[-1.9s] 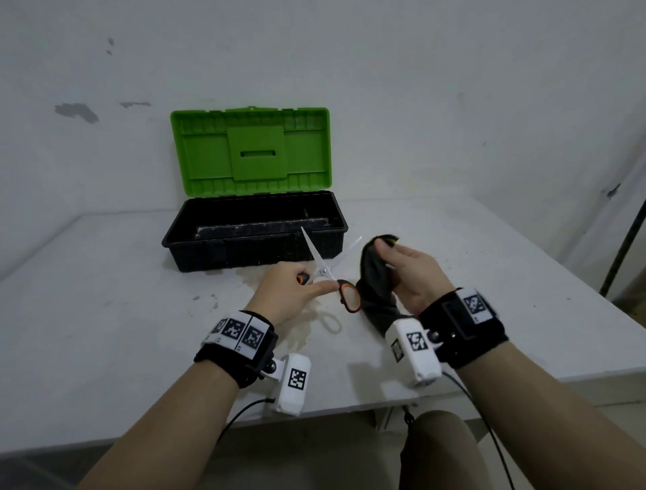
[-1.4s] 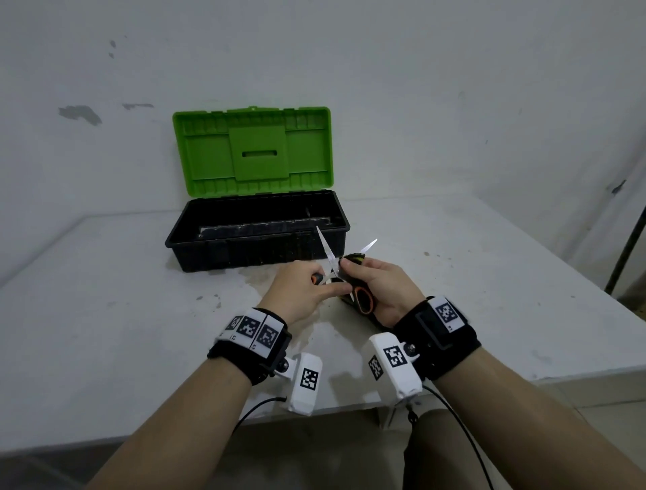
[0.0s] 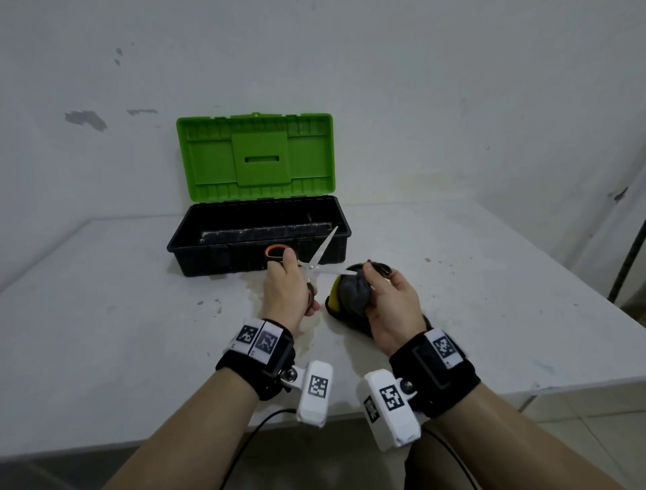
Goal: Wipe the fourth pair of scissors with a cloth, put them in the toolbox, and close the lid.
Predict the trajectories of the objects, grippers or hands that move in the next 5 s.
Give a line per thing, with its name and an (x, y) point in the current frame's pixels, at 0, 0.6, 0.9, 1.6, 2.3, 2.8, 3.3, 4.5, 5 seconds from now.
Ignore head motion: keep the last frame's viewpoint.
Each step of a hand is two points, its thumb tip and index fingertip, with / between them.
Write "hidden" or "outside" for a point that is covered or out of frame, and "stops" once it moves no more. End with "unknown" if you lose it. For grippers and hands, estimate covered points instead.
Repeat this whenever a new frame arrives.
orange and black handled scissors: (311, 268) (317, 275) (321, 278) (329, 280) (330, 286) (332, 281) (326, 283) (319, 281) (319, 277)
dark grey and yellow cloth: (351, 296) (350, 299) (352, 303) (364, 295) (381, 283) (355, 302) (393, 286) (348, 316) (353, 318)
left hand: (284, 249)/(295, 267) (300, 250)/(307, 267) (313, 253)/(318, 268) (313, 255)/(319, 271) (313, 256)/(317, 277) (323, 251)/(327, 269) (309, 256)/(318, 275) (308, 258)/(320, 276) (300, 252)/(313, 269)
right hand: (368, 267)/(369, 269) (341, 265)/(328, 271) (330, 274)/(333, 283) (356, 259)/(352, 264) (394, 233)/(392, 234) (339, 272)/(347, 277) (412, 232)/(401, 238) (328, 288)/(327, 294) (331, 283)/(330, 285)

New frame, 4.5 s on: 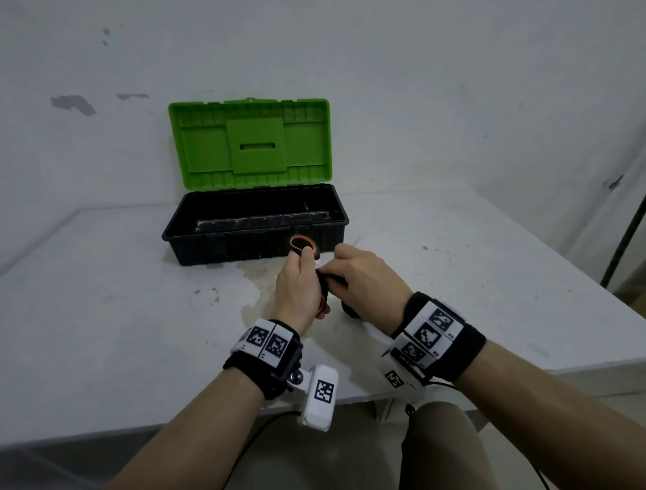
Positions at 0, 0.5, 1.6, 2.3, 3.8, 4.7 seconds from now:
orange and black handled scissors: (317, 269) (317, 265) (323, 270) (324, 270) (296, 269) (308, 270)
dark grey and yellow cloth: (346, 303) (351, 304) (355, 306) (351, 307) (379, 290) (370, 294)
left hand: (306, 245)/(318, 264) (298, 239)/(311, 257) (305, 244)/(317, 263) (307, 267)/(308, 258) (283, 269)/(287, 275) (299, 274)/(305, 278)
right hand: (326, 275)/(325, 281) (329, 270)/(329, 272) (341, 261)/(338, 265) (340, 275)/(342, 277) (383, 233)/(381, 231) (364, 246)/(363, 248)

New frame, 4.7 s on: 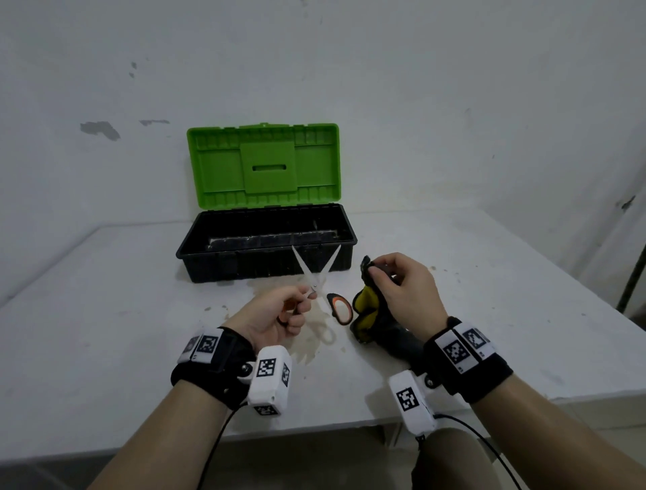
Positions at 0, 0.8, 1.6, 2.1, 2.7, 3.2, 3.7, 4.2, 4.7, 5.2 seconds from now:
orange and black handled scissors: (317, 290) (332, 294) (334, 292) (331, 292) (329, 299) (334, 298) (334, 297) (344, 286) (331, 285) (329, 288)
dark grey and yellow cloth: (378, 315) (366, 324) (360, 316) (362, 309) (376, 308) (361, 315) (373, 316) (374, 312) (389, 299) (369, 315)
left hand: (307, 294)/(313, 298) (348, 308)/(334, 316) (348, 312)/(336, 313) (345, 302)/(337, 315) (342, 306)/(334, 319) (349, 311)/(337, 320) (348, 312)/(334, 321) (324, 287)/(327, 285) (300, 268)/(308, 279) (297, 263)/(309, 264)
right hand: (372, 267)/(371, 269) (340, 292)/(347, 293) (343, 281)/(342, 291) (343, 281)/(339, 289) (365, 273)/(364, 279) (341, 290)/(341, 294) (356, 289)/(353, 292) (361, 285)/(361, 291) (396, 249)/(387, 251) (353, 284)/(354, 294)

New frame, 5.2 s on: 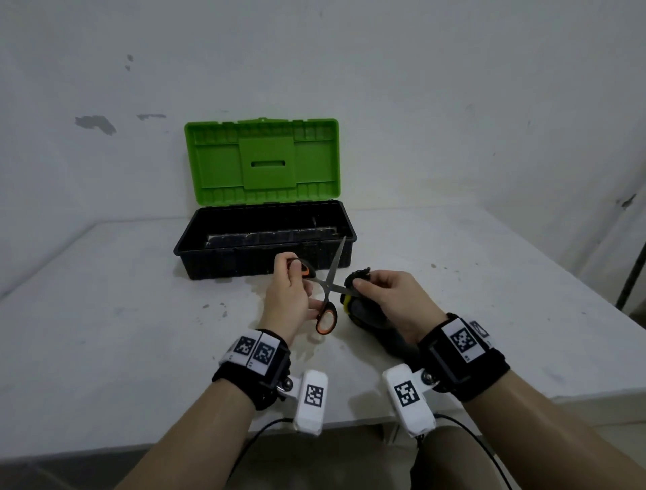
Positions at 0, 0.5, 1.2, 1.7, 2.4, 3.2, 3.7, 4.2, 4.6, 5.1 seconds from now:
orange and black handled scissors: (328, 286) (325, 287) (323, 290) (329, 292) (334, 290) (328, 295) (332, 293) (323, 298) (322, 301) (324, 297)
dark grey and yellow cloth: (368, 313) (357, 314) (349, 310) (352, 317) (367, 308) (376, 298) (357, 315) (384, 311) (357, 337) (356, 339)
left hand: (296, 260)/(308, 261) (297, 253)/(312, 271) (301, 256)/(312, 269) (315, 259)/(324, 274) (312, 254)/(322, 270) (305, 256)/(317, 276) (315, 249)/(328, 270) (300, 260)/(312, 276) (304, 262)/(322, 280) (306, 258)/(324, 276)
right hand: (353, 281)/(353, 292) (350, 289)/(348, 293) (343, 284)/(332, 294) (334, 292)/(342, 305) (355, 273)/(352, 282) (380, 256)/(378, 262) (340, 284)/(344, 287) (382, 256)/(370, 266) (326, 290)/(318, 292) (327, 291)/(323, 297)

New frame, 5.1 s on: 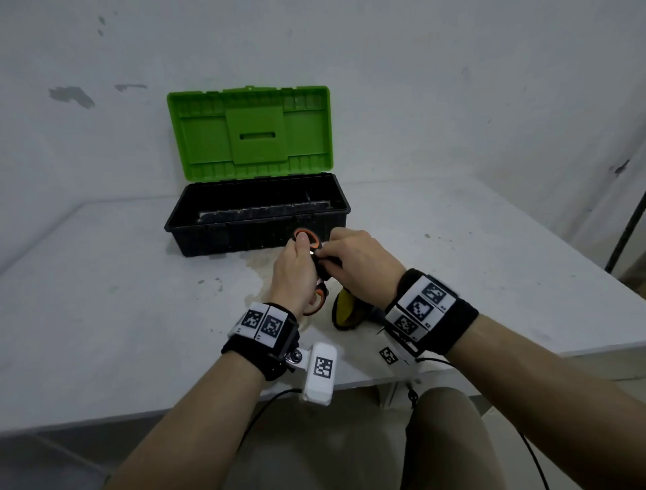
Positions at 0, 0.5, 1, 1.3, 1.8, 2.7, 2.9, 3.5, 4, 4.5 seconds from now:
dark grey and yellow cloth: (351, 306) (352, 307) (352, 307) (352, 307) (354, 310) (361, 309) (359, 315) (357, 311) (387, 283) (392, 276)
left hand: (299, 228)/(319, 247) (294, 228)/(313, 246) (298, 231)/(316, 250) (301, 231)/(318, 251) (298, 229)/(317, 247) (304, 233)/(321, 253) (300, 232)/(317, 251) (293, 231)/(312, 252) (291, 235)/(309, 249) (284, 226)/(301, 241)
right hand: (321, 260)/(318, 266) (328, 273)/(328, 278) (330, 260)/(330, 265) (327, 270)/(323, 272) (332, 277)/(333, 280) (327, 263)/(324, 261) (329, 275)/(326, 275) (336, 271)/(334, 270) (376, 231)/(376, 232) (394, 227)/(392, 223)

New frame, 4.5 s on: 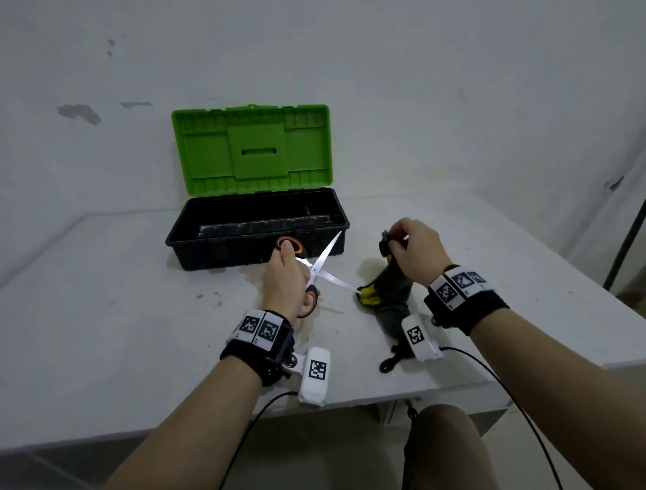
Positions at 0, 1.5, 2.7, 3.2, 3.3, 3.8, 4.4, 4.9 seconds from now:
orange and black handled scissors: (314, 271) (322, 238) (214, 217) hidden hidden hidden (203, 241) (203, 241)
dark grey and yellow cloth: (391, 291) (389, 268) stops
left hand: (283, 241)/(299, 256) (314, 261)/(310, 265) (168, 224)/(174, 234) (176, 231)/(181, 222) (177, 232)/(184, 226) (175, 231)/(181, 225) (180, 102)/(176, 125) (157, 105)/(172, 123)
right hand: (392, 243)/(390, 239) (332, 243)/(341, 244) (201, 219)/(226, 221) (184, 233)/(202, 236) (187, 230)/(199, 225) (197, 229)/(215, 231) (322, 105)/(337, 131) (326, 94)/(333, 124)

